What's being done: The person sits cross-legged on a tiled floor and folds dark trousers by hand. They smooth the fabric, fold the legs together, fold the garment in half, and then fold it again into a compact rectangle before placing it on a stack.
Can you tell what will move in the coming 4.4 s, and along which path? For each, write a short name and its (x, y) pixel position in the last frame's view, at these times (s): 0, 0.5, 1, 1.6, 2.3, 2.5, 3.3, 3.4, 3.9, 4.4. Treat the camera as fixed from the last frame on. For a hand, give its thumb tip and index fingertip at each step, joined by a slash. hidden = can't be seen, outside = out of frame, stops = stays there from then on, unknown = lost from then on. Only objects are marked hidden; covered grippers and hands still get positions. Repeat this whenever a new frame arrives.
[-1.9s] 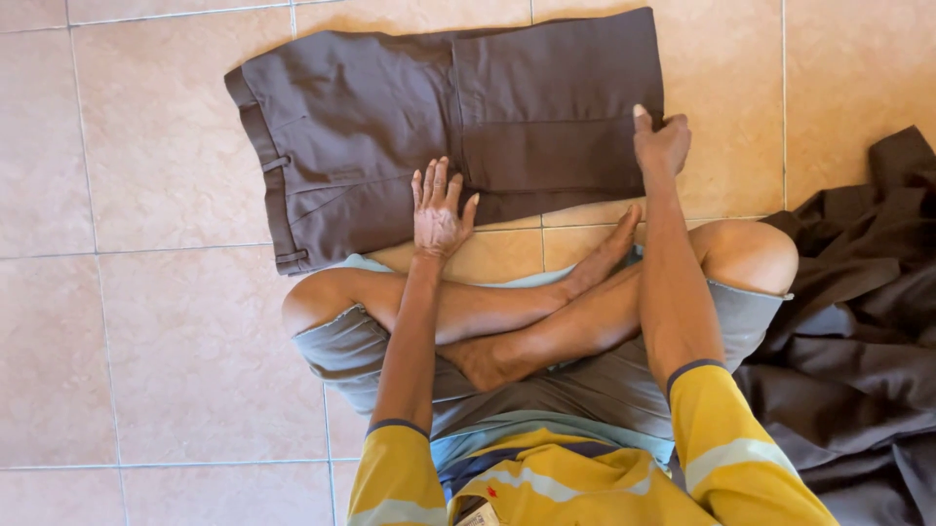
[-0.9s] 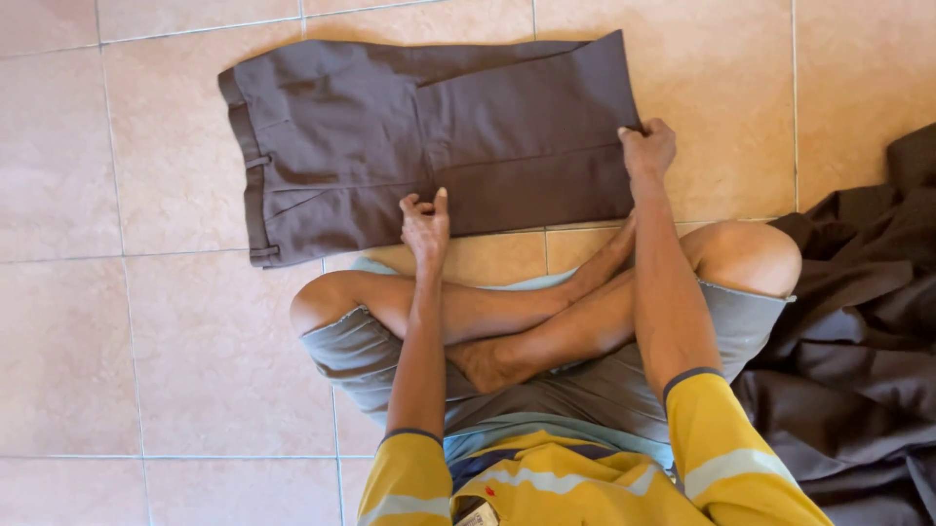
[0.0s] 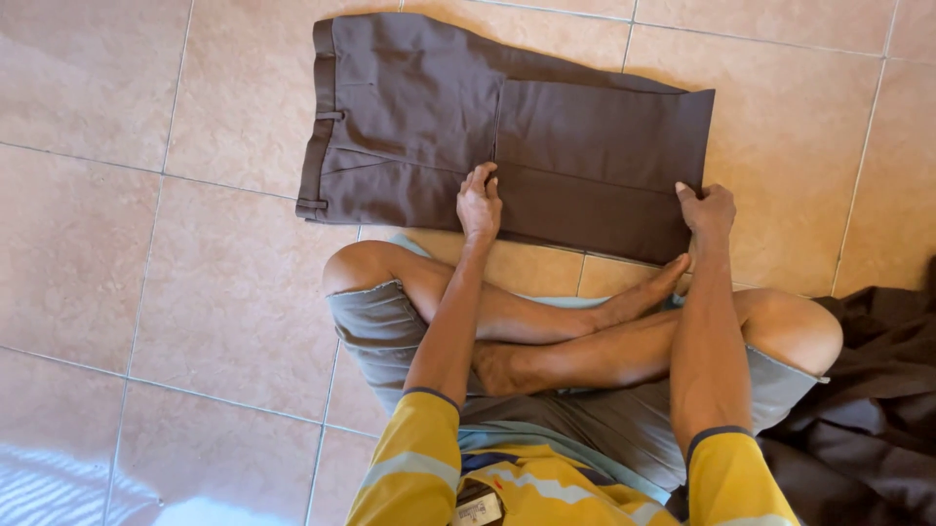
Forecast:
dark brown trousers: (500, 140) (572, 151) (505, 147) (522, 141) (521, 142) (525, 151) (526, 147) (527, 145) (526, 141) (538, 150)
left hand: (494, 176)/(492, 165) (555, 222)/(552, 207) (544, 244)/(559, 227) (557, 247)/(566, 255) (530, 264)/(505, 198) (530, 263)/(500, 210) (582, 252)/(542, 190) (581, 252)/(541, 189) (505, 186)/(492, 176) (454, 172)/(425, 158)
right hand: (680, 184)/(697, 192) (803, 149)/(825, 180) (496, 119)/(495, 123) (611, 193)/(634, 192) (596, 223)/(619, 222) (577, 253)/(589, 251) (656, 114)/(661, 115) (657, 109)/(674, 110) (577, 196)/(607, 175) (614, 206)/(634, 184)

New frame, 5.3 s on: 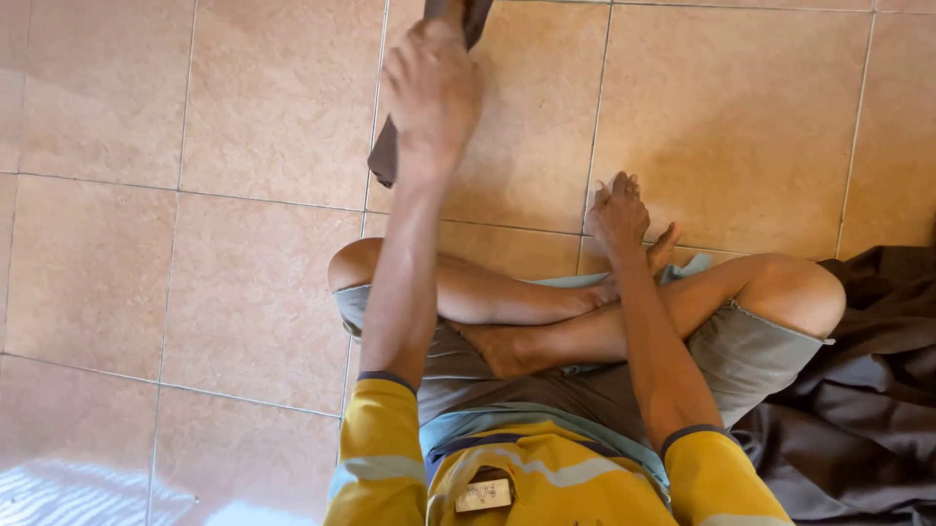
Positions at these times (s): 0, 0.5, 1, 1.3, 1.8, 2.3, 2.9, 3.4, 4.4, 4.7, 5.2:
dark brown trousers: (446, 51) (528, 139) (526, 149) (541, 139) (558, 111) (574, 101) stops
left hand: (449, 54)/(445, 35) (562, 240)/(557, 208) (440, 207)/(421, 181) (427, 201)/(426, 195) (472, 187)/(458, 178) (518, 246)/(521, 240) (484, 179)/(482, 171) (491, 161)/(488, 154) (470, 162)/(451, 158) (465, 169)/(453, 166) (448, 167)/(442, 172)
right hand: (602, 185)/(621, 175) (608, 187)/(620, 177) (563, 220)/(582, 230) (597, 205)/(627, 212) (598, 187)/(639, 170) (630, 160)/(681, 133) (626, 191)/(660, 167) (605, 200)/(631, 173) (596, 210)/(632, 173) stops

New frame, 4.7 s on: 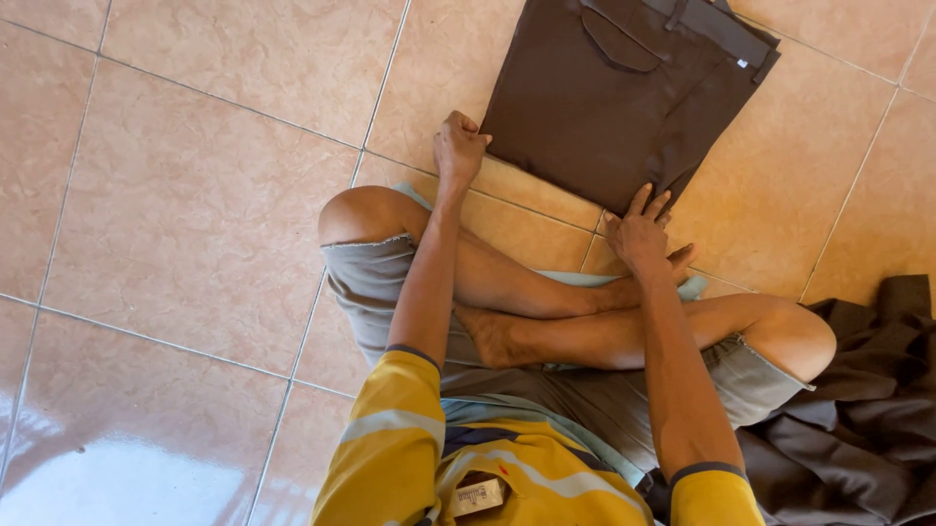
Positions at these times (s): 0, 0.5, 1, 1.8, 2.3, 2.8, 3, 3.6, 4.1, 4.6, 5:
dark brown trousers: (622, 91) (623, 94) (620, 95) (590, 104) (580, 103) (569, 110) (561, 109) (564, 118) (569, 124) stops
left hand: (486, 139)/(474, 132) (471, 133)/(463, 136) (479, 140)/(466, 137) (470, 133)/(452, 128) (462, 133)/(441, 128) (495, 136)/(464, 106) (507, 158)/(484, 112) (531, 163)/(503, 112) (532, 162)/(509, 111) (528, 206)/(501, 137) (533, 209)/(504, 139)
right hand: (606, 215)/(651, 186) (606, 216)/(652, 186) (613, 216)/(651, 186) (627, 223)/(632, 233) (604, 224)/(606, 231) (642, 161)/(673, 150) (641, 173)/(688, 151) (649, 183)/(660, 194) (614, 190)/(645, 167) (638, 181)/(661, 183) (605, 177)/(646, 143)

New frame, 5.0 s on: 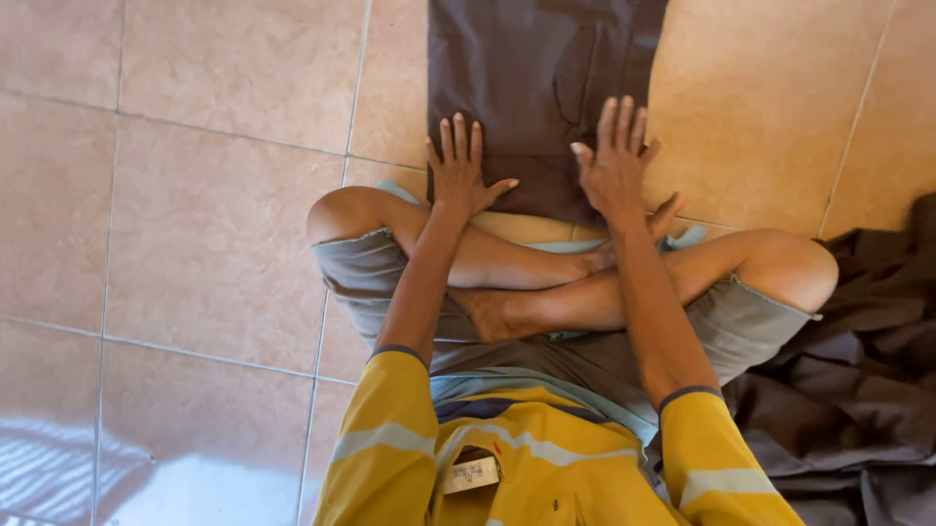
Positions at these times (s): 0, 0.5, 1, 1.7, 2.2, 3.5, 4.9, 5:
dark brown trousers: (538, 96) (540, 97) (542, 104) (541, 106) (543, 102) (510, 114) (245, 133) (242, 134)
left hand: (516, 187)/(476, 123) (518, 180)/(478, 120) (455, 143)/(423, 141) (463, 140)/(429, 138) (460, 140)/(436, 127) (433, 123)/(413, 103) (283, 227)/(241, 223) (286, 226)/(243, 222)
right hand: (578, 143)/(614, 101) (572, 141)/(599, 104) (603, 138)/(647, 136) (597, 136)/(648, 135) (612, 130)/(639, 133) (598, 103)/(618, 92) (375, 146)/(350, 102) (371, 147)/(348, 101)

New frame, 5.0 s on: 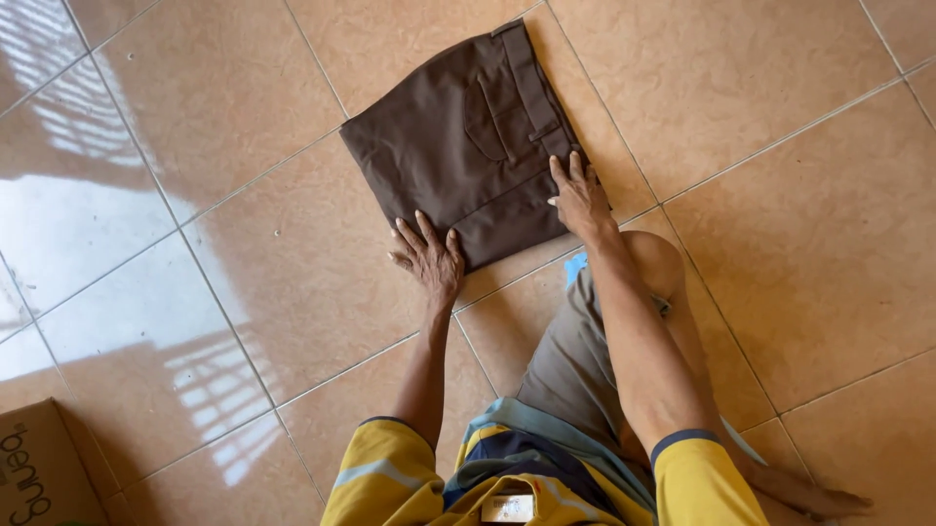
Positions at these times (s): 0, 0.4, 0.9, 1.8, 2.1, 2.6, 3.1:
left hand: (452, 233)/(419, 215) (491, 222)/(452, 194) (660, 224)/(656, 180) outside outside (903, 402)/outside outside
right hand: (553, 200)/(554, 159) (617, 184)/(643, 141) (842, 313)/(920, 298) outside outside outside (901, 425)/outside

